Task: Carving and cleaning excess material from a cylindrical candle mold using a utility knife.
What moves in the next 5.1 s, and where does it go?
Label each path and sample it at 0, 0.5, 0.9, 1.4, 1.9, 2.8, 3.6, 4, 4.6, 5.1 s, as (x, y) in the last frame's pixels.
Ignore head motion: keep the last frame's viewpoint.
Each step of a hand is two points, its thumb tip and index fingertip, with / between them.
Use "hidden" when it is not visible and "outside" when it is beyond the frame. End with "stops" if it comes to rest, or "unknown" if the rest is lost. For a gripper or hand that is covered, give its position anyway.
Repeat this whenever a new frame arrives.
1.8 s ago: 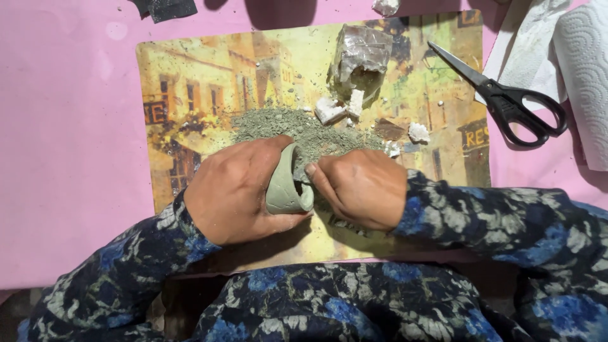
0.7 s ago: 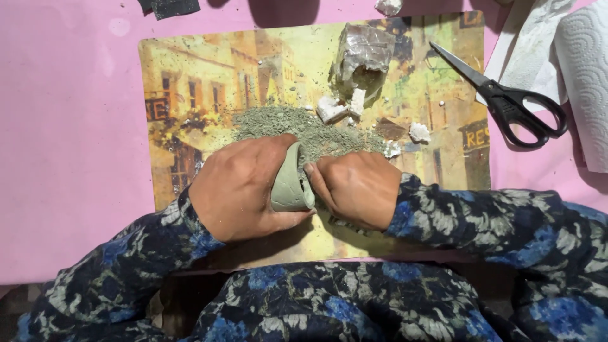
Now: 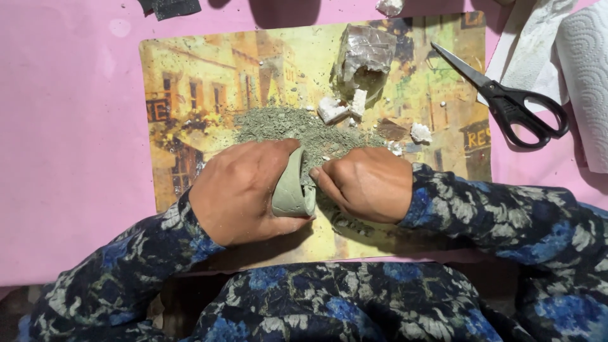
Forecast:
red utility knife: hidden hidden (310, 184) (430, 143) (426, 156) (438, 141) (454, 154) (454, 155) (450, 149) (447, 146)
right hand: (313, 175)/(342, 191) (312, 180)/(341, 195) (317, 179)/(350, 200) (333, 186)/(353, 182) (325, 200)/(345, 192) (327, 190)/(352, 181) (324, 176)/(353, 183) (320, 170)/(349, 177) (318, 170)/(345, 165) (320, 169)/(345, 162)

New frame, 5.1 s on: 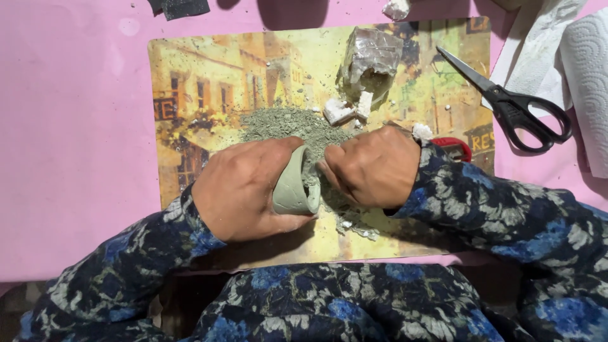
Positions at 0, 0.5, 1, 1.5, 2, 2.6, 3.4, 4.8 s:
red utility knife: (449, 147) (445, 152) (453, 151) (444, 151) (459, 163) (453, 166) (450, 162) (459, 160)
right hand: (322, 169)/(348, 162) (316, 173)/(344, 171) (323, 169)/(350, 172) (321, 171)/(344, 165) (325, 167)/(357, 179) (323, 175)/(353, 186) (317, 176)/(347, 187) (326, 165)/(354, 163)

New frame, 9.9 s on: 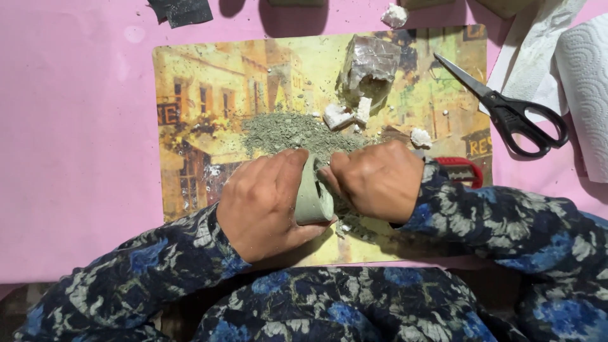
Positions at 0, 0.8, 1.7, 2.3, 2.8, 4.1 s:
red utility knife: (456, 169) (466, 165) (470, 166) (468, 169) (463, 172) (457, 170)
right hand: (324, 174)/(353, 175) (330, 175)/(355, 177) (330, 176)/(362, 183) (331, 177)/(361, 188) (328, 177)/(358, 188) (324, 174)/(352, 188)

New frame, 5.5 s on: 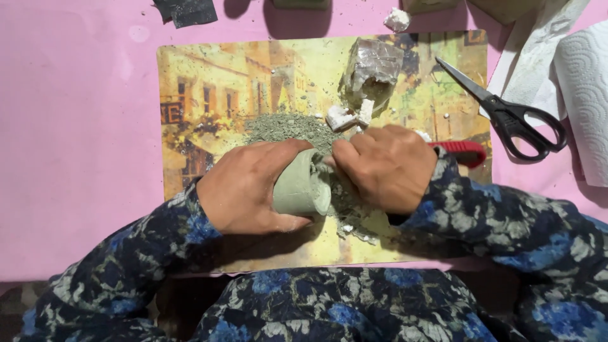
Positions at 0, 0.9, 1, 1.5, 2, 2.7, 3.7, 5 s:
red utility knife: (455, 152) (449, 148) (448, 139) (446, 143) (445, 139) (441, 122) (455, 156) hidden
right hand: (329, 163)/(353, 159) (327, 167)/(351, 161) (328, 159)/(352, 155) (324, 164)/(352, 158) (330, 163)/(353, 158) (328, 162)/(349, 152) (331, 178)/(358, 172) (326, 172)/(350, 180)

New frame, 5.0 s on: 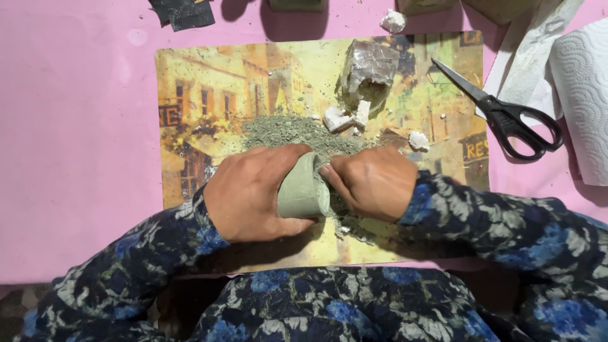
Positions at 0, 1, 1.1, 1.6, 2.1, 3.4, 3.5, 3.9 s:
right hand: (323, 173)/(347, 180) (328, 185)/(351, 191) (326, 174)/(349, 176) (326, 171)/(352, 174) (327, 178)/(352, 182) (323, 183)/(345, 194) (325, 184)/(347, 196) (320, 185)/(344, 200)

